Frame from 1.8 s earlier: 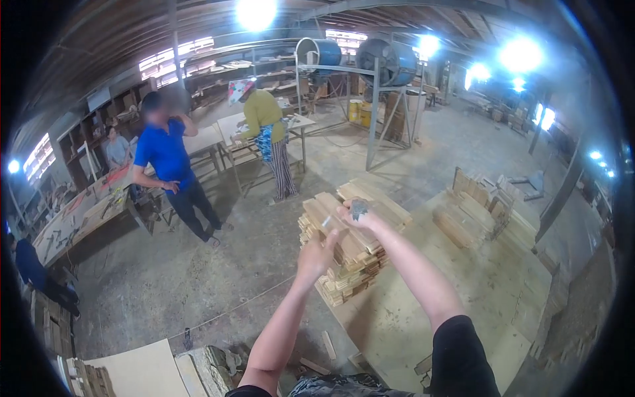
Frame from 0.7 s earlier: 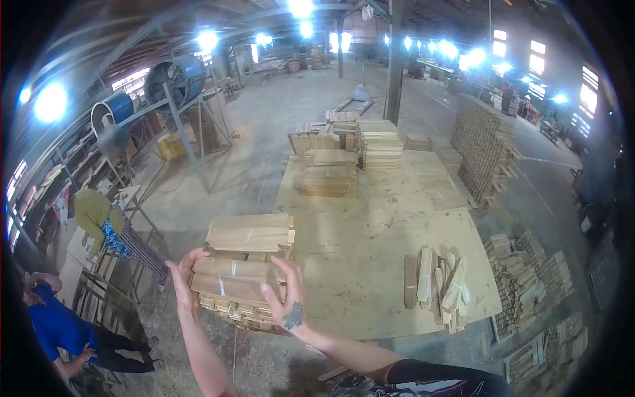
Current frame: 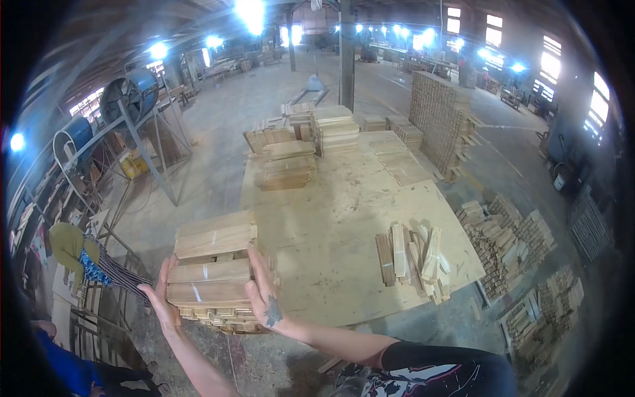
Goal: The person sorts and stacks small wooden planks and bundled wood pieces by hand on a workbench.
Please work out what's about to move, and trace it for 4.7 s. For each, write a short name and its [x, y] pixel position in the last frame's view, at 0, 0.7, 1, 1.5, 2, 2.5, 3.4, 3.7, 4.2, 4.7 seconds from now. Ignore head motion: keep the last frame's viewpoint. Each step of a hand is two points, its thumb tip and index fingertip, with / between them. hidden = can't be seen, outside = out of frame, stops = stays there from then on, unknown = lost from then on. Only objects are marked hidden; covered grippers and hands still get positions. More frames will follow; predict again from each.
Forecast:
left hand: [137, 283]/[166, 258] outside/[315, 393] [374, 385]/[381, 386] [447, 351]/[441, 356] [493, 298]/[487, 302] [492, 251]/[488, 256] [476, 251]/[472, 255] [460, 225]/[462, 228] [424, 176]/[421, 181] [427, 181]/[423, 187]
right hand: [246, 281]/[253, 248] [358, 298]/[348, 284] [392, 296]/[383, 291] [490, 289]/[484, 292] [504, 261]/[502, 261] [508, 236]/[508, 240] [462, 191]/[463, 192] [451, 173]/[452, 173] [397, 144]/[392, 143] [403, 156]/[395, 152]

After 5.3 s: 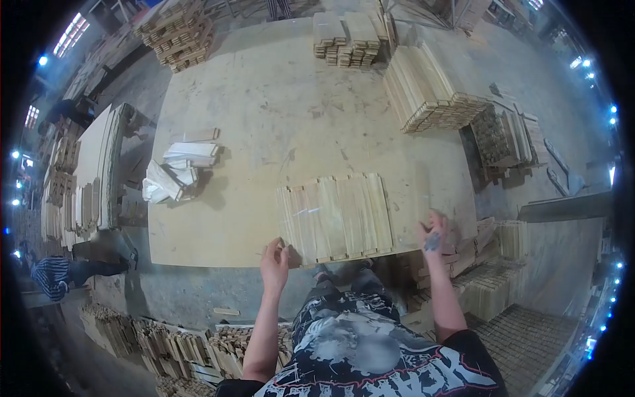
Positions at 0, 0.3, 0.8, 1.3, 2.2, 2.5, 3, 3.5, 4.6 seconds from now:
bunch of pale wooden slats: [335, 218] [337, 218] [320, 232] [312, 243] [307, 239] [310, 236] [311, 241] [314, 233] [242, 296]
wooden slat with white label: [422, 198] [392, 205] [378, 221] [369, 234] [341, 240] [325, 237] [318, 245] hidden hidden
left hand: [286, 249]/[279, 240] [286, 249]/[278, 239] [273, 262]/[264, 252] [260, 272]/[262, 275] [296, 271]/[297, 269] [303, 273]/[297, 271] [308, 279]/[289, 265] [330, 271]/[294, 250] [259, 325]/[231, 293]
right hand: [420, 226]/[432, 211] [392, 236]/[404, 218] [378, 253]/[389, 236] [377, 262]/[380, 257] [326, 273]/[328, 271] [324, 276]/[335, 273] [329, 279]/[332, 279] [340, 270]/[335, 273] [240, 288]/[234, 287]

